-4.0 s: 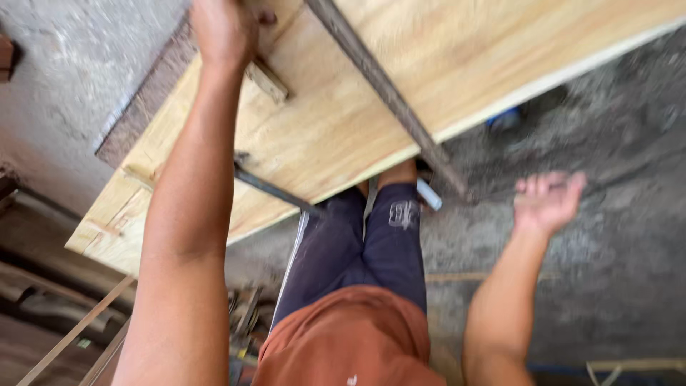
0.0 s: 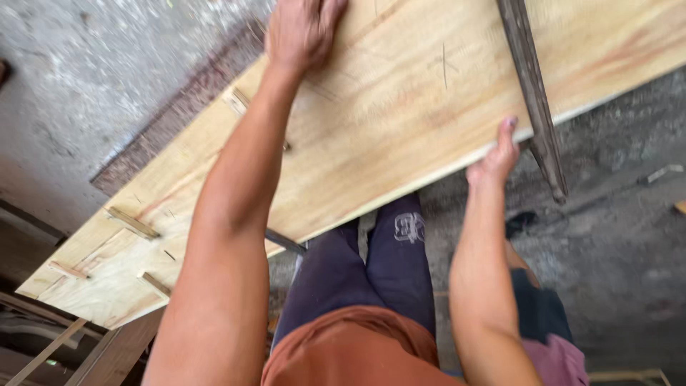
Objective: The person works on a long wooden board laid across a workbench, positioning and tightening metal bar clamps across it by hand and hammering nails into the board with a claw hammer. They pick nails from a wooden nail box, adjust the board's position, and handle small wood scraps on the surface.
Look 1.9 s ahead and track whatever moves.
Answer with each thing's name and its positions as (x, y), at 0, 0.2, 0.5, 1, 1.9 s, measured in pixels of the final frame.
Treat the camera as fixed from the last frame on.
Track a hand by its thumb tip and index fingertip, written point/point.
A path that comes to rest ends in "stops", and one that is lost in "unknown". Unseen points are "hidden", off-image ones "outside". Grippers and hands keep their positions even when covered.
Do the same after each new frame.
long pale wooden board: (359, 134) (346, 140) (307, 147) (321, 137) (359, 136)
left hand: (342, 1)/outside (259, 71)/(240, 57) (202, 223)/(208, 230) (245, 247)/(261, 235) unknown
right hand: (514, 122)/(503, 113) (520, 115)/(507, 109) (539, 101)/(524, 91) (574, 79)/(546, 70) (571, 119)/(557, 109)

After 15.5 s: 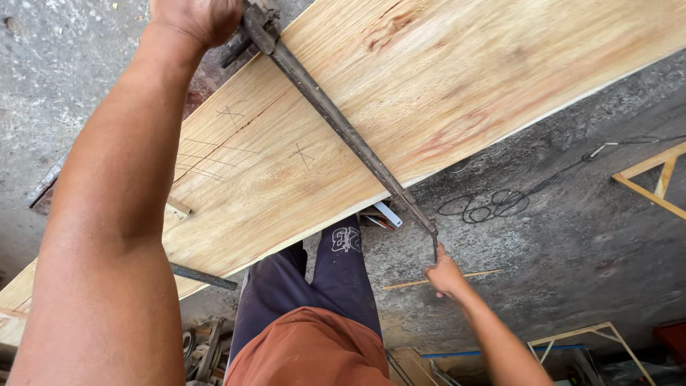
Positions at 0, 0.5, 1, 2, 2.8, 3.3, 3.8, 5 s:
long pale wooden board: (300, 150) (300, 150) (300, 150) (289, 152) (264, 154) stops
long metal bar clamp: (338, 123) (352, 119) (382, 93) (452, 43) (404, 106) (350, 117) (339, 137) (357, 143)
right hand: (429, 268)/(439, 241) (449, 267)/(444, 245) (461, 248)/(461, 249) (461, 130)/(447, 132) (427, 227)/(429, 228) (400, 226)/(416, 208) (401, 198)/(399, 193) (392, 211)/(393, 206)

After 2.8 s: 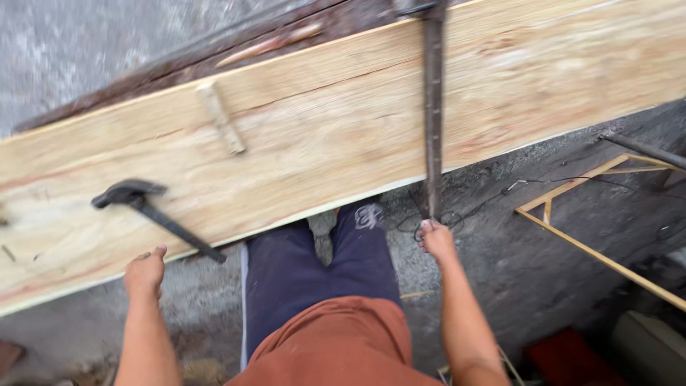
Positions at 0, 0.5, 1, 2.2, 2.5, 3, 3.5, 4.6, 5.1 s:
long metal bar clamp: (433, 107) (383, 108) (392, 116) (414, 122) (425, 140) stops
claw hammer: (159, 218) (159, 218) (159, 218) (159, 218) (159, 218) (159, 218) (158, 223) (403, 214) (398, 214)
small wood scrap block: outside outside outside outside outside outside (1, 268) (473, 95) (479, 91)
left hand: (159, 248)/(146, 248) (403, 178)/(421, 157) (400, 177)/(423, 169) (421, 173)/(430, 166) (359, 208)/(364, 197) (77, 255)/(51, 254) (37, 254)/(23, 255) (449, 68)/(427, 62) (420, 87)/(436, 71)
right hand: (426, 225)/(422, 228) (395, 225)/(407, 211) (396, 199)/(393, 195) (386, 212)/(382, 209) (384, 243)/(382, 235) (337, 201)/(337, 194) (216, 216)/(223, 195) (389, 243)/(393, 236) (381, 242)/(385, 237)

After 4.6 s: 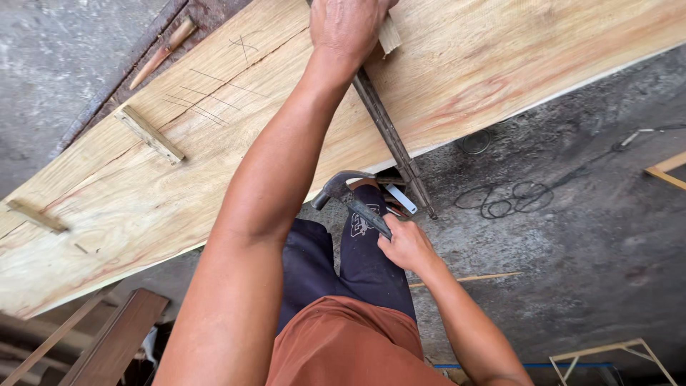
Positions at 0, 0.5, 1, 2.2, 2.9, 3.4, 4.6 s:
claw hammer: (359, 208) (359, 208) (351, 246) (501, 209) (400, 96) (391, 84) (393, 60)
wooden compartment nail box: (394, 195) (394, 195) (394, 195) (394, 195) (389, 172) (347, 178) hidden
left hand: outside (365, 37)/(379, 9) (332, 136)/(347, 122) (374, 225)/(368, 219) (382, 166)/(379, 158) (350, 130)/(351, 132) unknown
right hand: (381, 237)/(388, 228) (372, 236)/(380, 229) (349, 263)/(361, 262) (502, 215)/(507, 210) (443, 80)/(436, 61) (420, 56)/(411, 49) (414, 32)/(408, 25)

